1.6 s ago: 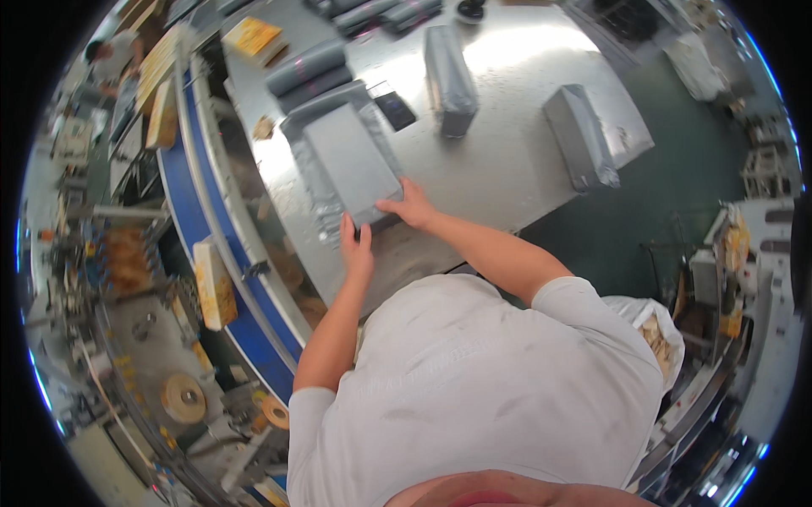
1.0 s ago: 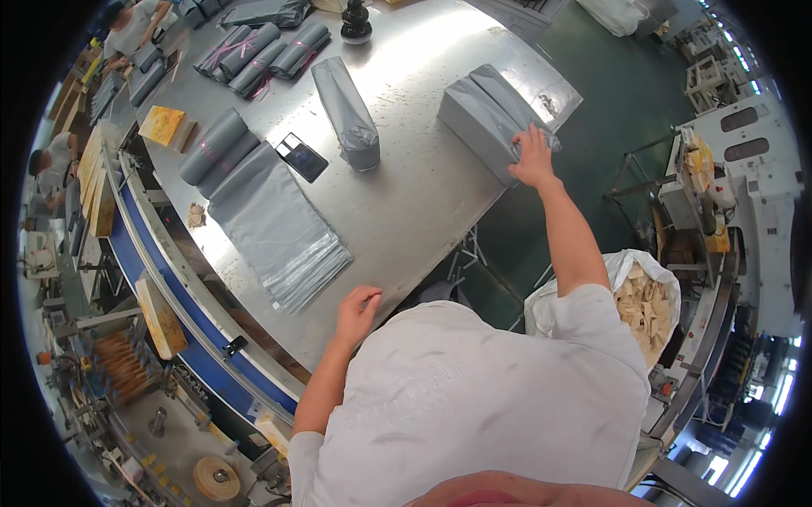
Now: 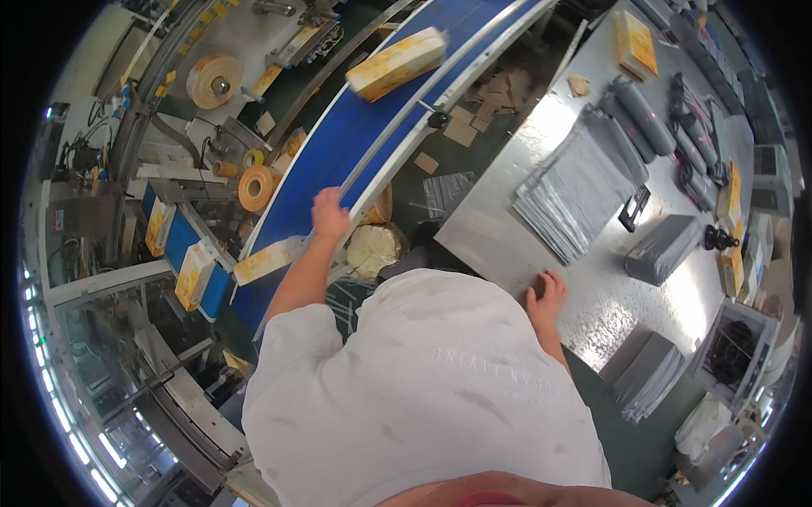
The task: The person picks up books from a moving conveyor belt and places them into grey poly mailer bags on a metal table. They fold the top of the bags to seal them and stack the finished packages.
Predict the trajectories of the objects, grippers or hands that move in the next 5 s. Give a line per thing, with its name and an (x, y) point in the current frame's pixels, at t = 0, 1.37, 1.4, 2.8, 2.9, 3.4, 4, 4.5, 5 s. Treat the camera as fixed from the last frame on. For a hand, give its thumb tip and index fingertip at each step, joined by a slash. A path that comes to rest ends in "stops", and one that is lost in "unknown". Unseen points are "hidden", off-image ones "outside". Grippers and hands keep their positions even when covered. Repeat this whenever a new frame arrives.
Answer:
yellow floral pack: (266, 262) (562, 247) (565, 245) (573, 255) (574, 260) (563, 263) (569, 260) (566, 256) (554, 250)
grey poly mailer bag: (577, 190) (577, 190) (577, 190) (577, 190) (577, 190) (601, 174) (619, 192) (611, 192) (601, 184)
left hand: (343, 208)/(338, 187) (565, 180)/(560, 145) (567, 180)/(562, 145) (522, 191)/(529, 191) (535, 197)/(541, 197) (552, 218)/(571, 197) (565, 224)/(582, 208) (570, 205)/(568, 181) (552, 182)/(551, 178)
right hand: (534, 289)/(542, 275) (568, 235)/(576, 220) (569, 234)/(578, 218) (573, 238)/(585, 224) (576, 239)/(585, 226) (573, 240)/(587, 215) (574, 251)/(590, 222) (572, 254)/(585, 230) (577, 238)/(577, 238)

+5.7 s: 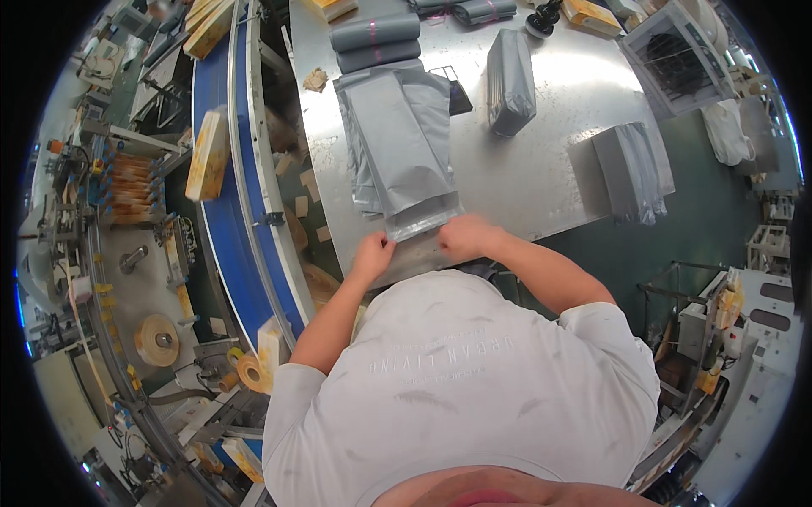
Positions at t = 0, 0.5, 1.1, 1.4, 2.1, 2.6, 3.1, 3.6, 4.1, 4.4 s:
grey poly mailer bag: (400, 146) (399, 151) (400, 155) (393, 143) (385, 131) (565, 199) (606, 179) stops
yellow floral pack: hidden hidden hidden hidden hidden hidden hidden (300, 448) (300, 448) (290, 423)
left hand: (392, 242)/(385, 247) (390, 245)/(389, 242) (385, 240)/(399, 228) (378, 234)/(384, 224) (395, 191)/(376, 171) (410, 190)/(395, 162) (410, 191)/(387, 167) (328, 315)/(312, 310) (298, 374)/(284, 370) (311, 405)/(294, 399)
right hand: (448, 245)/(448, 241) (395, 243)/(395, 237) (509, 234)/(498, 216) (453, 206)/(445, 204) (408, 171)/(418, 156) (585, 242)/(598, 222) (462, 175)/(471, 145) (393, 136)/(382, 104) (405, 177)/(396, 151) (411, 185)/(405, 160)

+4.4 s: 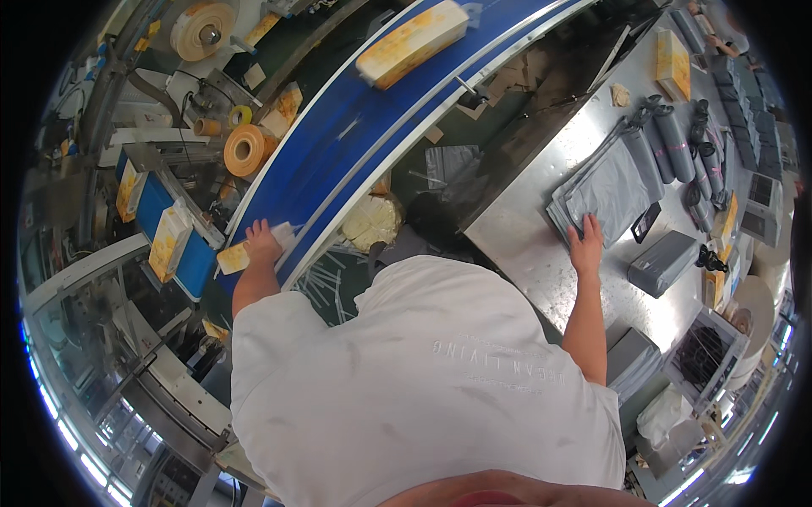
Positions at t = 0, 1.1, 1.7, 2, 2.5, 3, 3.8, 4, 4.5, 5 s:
yellow floral pack: (254, 250) (623, 294) (640, 314) (625, 304) (558, 303) hidden hidden hidden hidden hidden
grey poly mailer bag: (604, 196) (604, 196) (626, 191) (612, 179) (563, 229) (597, 210) (594, 210) (591, 212) (604, 200) (598, 184)
thin adhesive liner strip: hidden hidden hidden hidden hidden hidden (538, 270) (505, 368) hidden hidden
left hand: (274, 242)/(264, 219) (569, 205)/(572, 165) (586, 226)/(599, 205) (565, 222)/(560, 206) (484, 252)/(483, 248) (515, 234)/(514, 232) (518, 242)/(518, 240) (507, 240)/(510, 233) (541, 235)/(548, 236) (561, 185)/(554, 182)
right hand: (574, 227)/(591, 212) (566, 254)/(583, 240) (593, 257)/(610, 236) (598, 251)/(606, 242) (525, 304)/(525, 302) (545, 255)/(551, 246) (538, 286)/(538, 285) (513, 366)/(514, 365) (571, 279)/(569, 273) (595, 237)/(593, 240)

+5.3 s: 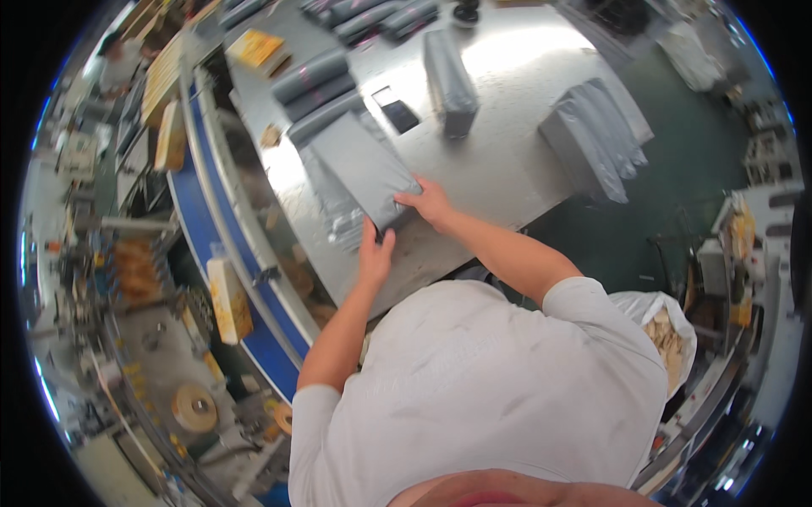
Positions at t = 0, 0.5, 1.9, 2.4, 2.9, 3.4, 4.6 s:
grey poly mailer bag: (364, 170) (567, 174) (569, 151) stops
yellow floral pack: hidden hidden (319, 432) (270, 362) (386, 229) (393, 247) (422, 281)
grey poly mailer bag: (330, 196) (330, 196) (330, 196) (330, 196) (330, 196) (347, 151) (381, 207)
left hand: (390, 230)/(374, 212) (417, 268)/(418, 257) (320, 409)/(302, 410) (276, 361)/(249, 356) (366, 224)/(331, 201) (360, 209)/(342, 185) (389, 284)/(389, 282)
right hand: (398, 194)/(400, 177) (585, 221)/(590, 206) (417, 262)/(402, 256) (420, 257)/(412, 245) (388, 224)/(395, 183) (407, 191)/(386, 177) (448, 262)/(450, 262)

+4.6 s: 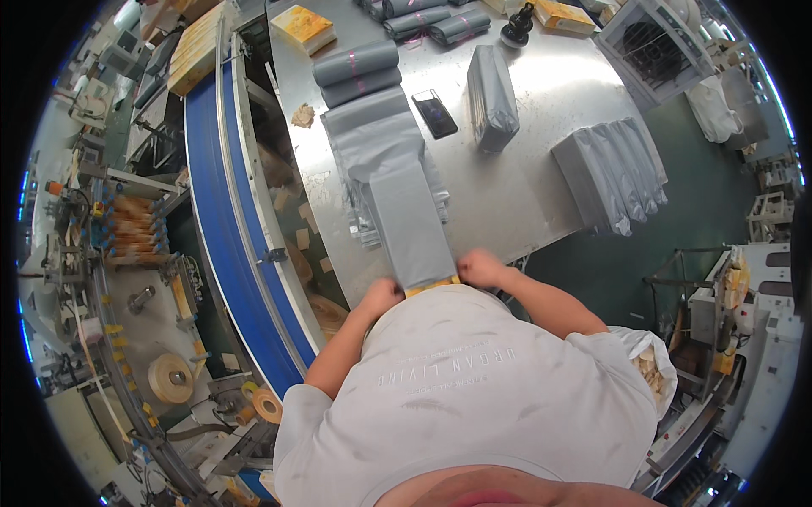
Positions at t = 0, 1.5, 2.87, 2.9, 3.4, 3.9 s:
grey poly mailer bag: (403, 209) (396, 180) (524, 203) (536, 196) (568, 180) (569, 200)
left hand: (399, 286)/(398, 284) (390, 263)/(398, 255) (436, 277)/(440, 269) (436, 277)/(439, 270) (403, 281)/(403, 274) (320, 407)/(304, 408)
right hand: (460, 272)/(461, 272) (464, 234)/(444, 232) (556, 238)/(566, 226) (565, 239)/(575, 228) (540, 197)/(555, 176) (518, 209)/(529, 196)

